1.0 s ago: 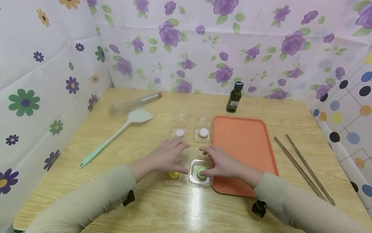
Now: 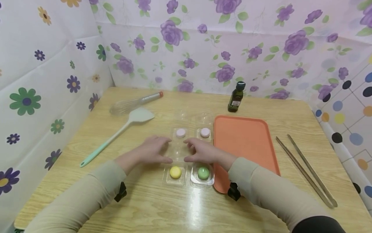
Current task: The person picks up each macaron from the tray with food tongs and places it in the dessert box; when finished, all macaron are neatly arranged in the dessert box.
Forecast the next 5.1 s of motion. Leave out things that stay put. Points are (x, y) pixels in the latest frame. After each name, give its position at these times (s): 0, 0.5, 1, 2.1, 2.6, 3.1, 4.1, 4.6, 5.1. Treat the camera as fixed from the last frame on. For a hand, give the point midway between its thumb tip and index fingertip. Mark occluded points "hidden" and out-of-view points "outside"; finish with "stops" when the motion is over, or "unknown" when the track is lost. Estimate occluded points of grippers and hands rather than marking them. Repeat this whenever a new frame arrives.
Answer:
clear plastic dome lid: (178, 150) (180, 146) (180, 143) (182, 145) (181, 149) (178, 161) (176, 170) stops
left hand: (170, 149) (173, 144) (175, 142) (176, 145) (177, 148) (174, 161) (173, 170) (172, 170) (173, 167)
right hand: (182, 149) (184, 144) (186, 138) (186, 137) (183, 149) (181, 161) (180, 171) (180, 169) (179, 167)

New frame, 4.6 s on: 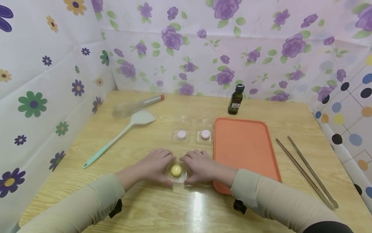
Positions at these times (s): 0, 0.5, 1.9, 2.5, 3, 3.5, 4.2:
left hand: (173, 171) (174, 167) (199, 117) (199, 119) (200, 115) stops
right hand: (180, 170) (180, 167) (211, 116) (208, 119) (210, 115) (207, 116) (211, 111)

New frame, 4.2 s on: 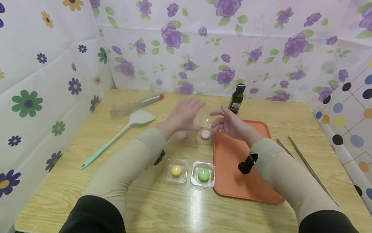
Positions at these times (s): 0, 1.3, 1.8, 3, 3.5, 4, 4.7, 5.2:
clear plastic dome lid: (206, 120) (208, 123) (206, 127) (205, 133) stops
left hand: (201, 116) (203, 124) (202, 127) (200, 132) (199, 133) (198, 133) (196, 129) (178, 118)
right hand: (212, 111) (211, 122) (208, 126) (206, 133) (206, 135) (205, 135) (205, 131) (197, 119)

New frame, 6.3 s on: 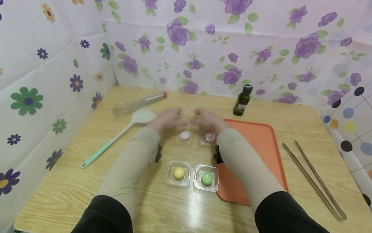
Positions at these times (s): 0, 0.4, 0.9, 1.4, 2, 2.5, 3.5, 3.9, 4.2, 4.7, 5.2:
clear plastic dome lid: (188, 116) (190, 113) (189, 118) (189, 117) (192, 119) (186, 125) (184, 131) stops
left hand: (183, 116) (184, 114) (184, 117) (184, 116) (185, 117) (186, 119) (180, 129) stops
right hand: (191, 116) (194, 114) (195, 120) (197, 112) (195, 113) (191, 119) (186, 129) (186, 133) (186, 133) (197, 131) unknown

